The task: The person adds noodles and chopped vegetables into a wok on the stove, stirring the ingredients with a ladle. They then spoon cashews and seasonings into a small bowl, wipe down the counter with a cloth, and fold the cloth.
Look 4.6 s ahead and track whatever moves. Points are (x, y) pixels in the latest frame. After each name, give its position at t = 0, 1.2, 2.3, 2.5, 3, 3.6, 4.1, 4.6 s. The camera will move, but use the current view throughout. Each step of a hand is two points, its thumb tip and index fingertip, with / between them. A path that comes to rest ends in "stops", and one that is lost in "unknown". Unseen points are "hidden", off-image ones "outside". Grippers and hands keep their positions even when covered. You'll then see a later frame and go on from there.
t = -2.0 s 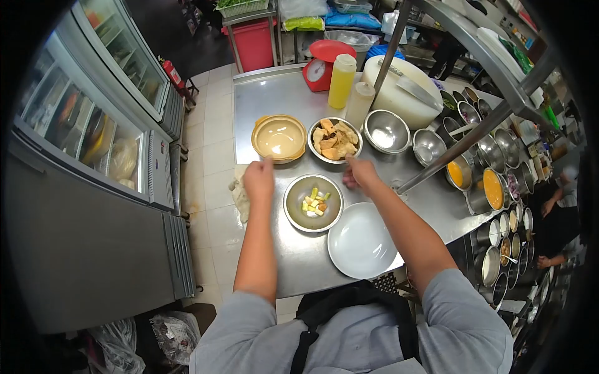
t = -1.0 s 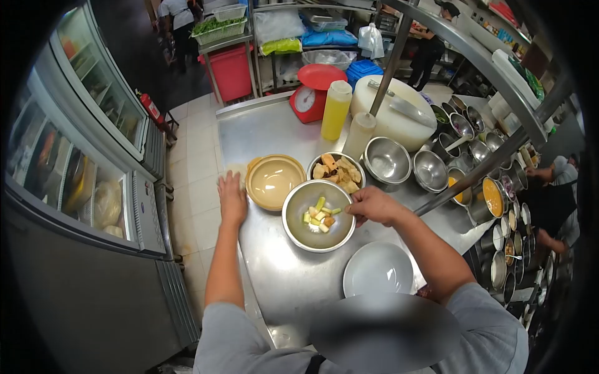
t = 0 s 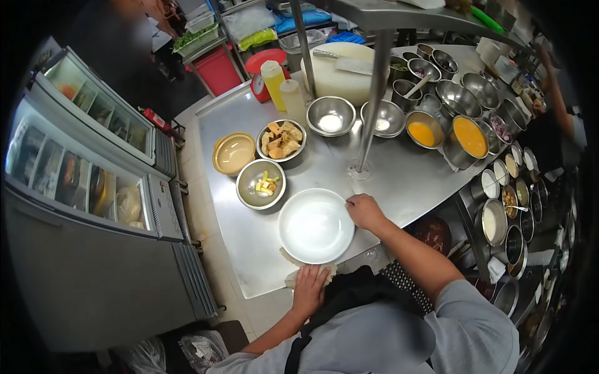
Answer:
beige wiping rag: (309, 275) (432, 165) hidden hidden hidden hidden hidden hidden
long steel ladle with wooden handle: hidden hidden (515, 327) (515, 327) (515, 327) (508, 370) outside outside
left hand: (323, 287)/(328, 270) (434, 177)/(437, 164) (421, 316)/(421, 307) (436, 324)/(437, 313) (476, 316)/(474, 309) (499, 326)/(495, 321) (499, 368)/(498, 366) (511, 337)/(511, 335)
right hand: (350, 205)/(353, 205) (453, 291)/(452, 288) (450, 358)/(451, 363) (464, 351)/(465, 352) (523, 309)/(516, 304) (511, 369)/(511, 367) outside outside

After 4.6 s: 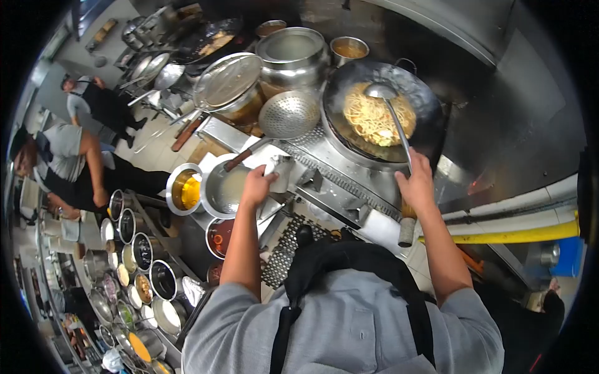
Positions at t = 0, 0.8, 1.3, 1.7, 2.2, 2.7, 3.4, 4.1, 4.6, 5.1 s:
white kitchen towel: (278, 172) (292, 273) (268, 304) (277, 314) (293, 327) (305, 331) (304, 333) (308, 340) (311, 329) (311, 340)
left hand: (275, 177)/(275, 172) (280, 271)/(294, 265) (234, 306)/(252, 299) (253, 310)/(249, 301) (255, 349)/(279, 336) (254, 344)/(264, 335) (249, 336)/(257, 334) (281, 358)/(299, 341) (294, 337)/(297, 326) (300, 338)/(301, 330)
right hand: (400, 173)/(410, 149) (288, 271)/(288, 267) (274, 290)/(274, 284) (260, 320)/(267, 312) (345, 293)/(323, 294) (340, 309)/(335, 306) (331, 318)/(333, 310) (317, 326)/(318, 310) (317, 331)/(314, 320) (307, 353)/(305, 341)

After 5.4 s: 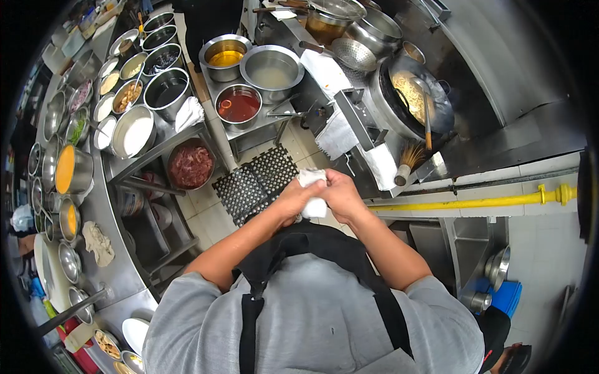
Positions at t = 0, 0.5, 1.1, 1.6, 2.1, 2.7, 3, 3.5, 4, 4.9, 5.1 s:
white kitchen towel: (314, 192) (286, 165) (321, 175) (337, 88) (340, 85) stops
left hand: (323, 180)/(322, 178) (294, 163)/(288, 149) (338, 163)/(339, 168) (352, 83)/(338, 75) (356, 79)/(341, 67) (205, 215)/(193, 200) unknown
right hand: (313, 187)/(313, 176) (284, 186)/(281, 175) (328, 142)/(340, 132) (359, 152)/(359, 151) (352, 149)/(351, 148) (346, 228)/(350, 233) (313, 227)/(319, 224) (325, 228)/(328, 222) (331, 240)/(336, 236) (327, 237)/(333, 242) (321, 236)/(325, 237)

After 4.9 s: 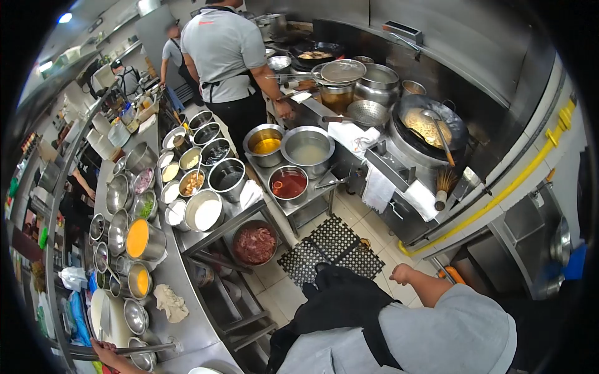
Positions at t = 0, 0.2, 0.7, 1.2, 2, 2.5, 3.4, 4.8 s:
right hand: (390, 278)/(396, 281) (384, 277)/(388, 278) (384, 279)/(390, 283) (385, 277)/(391, 279) (395, 285)/(390, 280) (345, 267)/(343, 263) (356, 270)/(355, 266) (392, 281)/(396, 283)

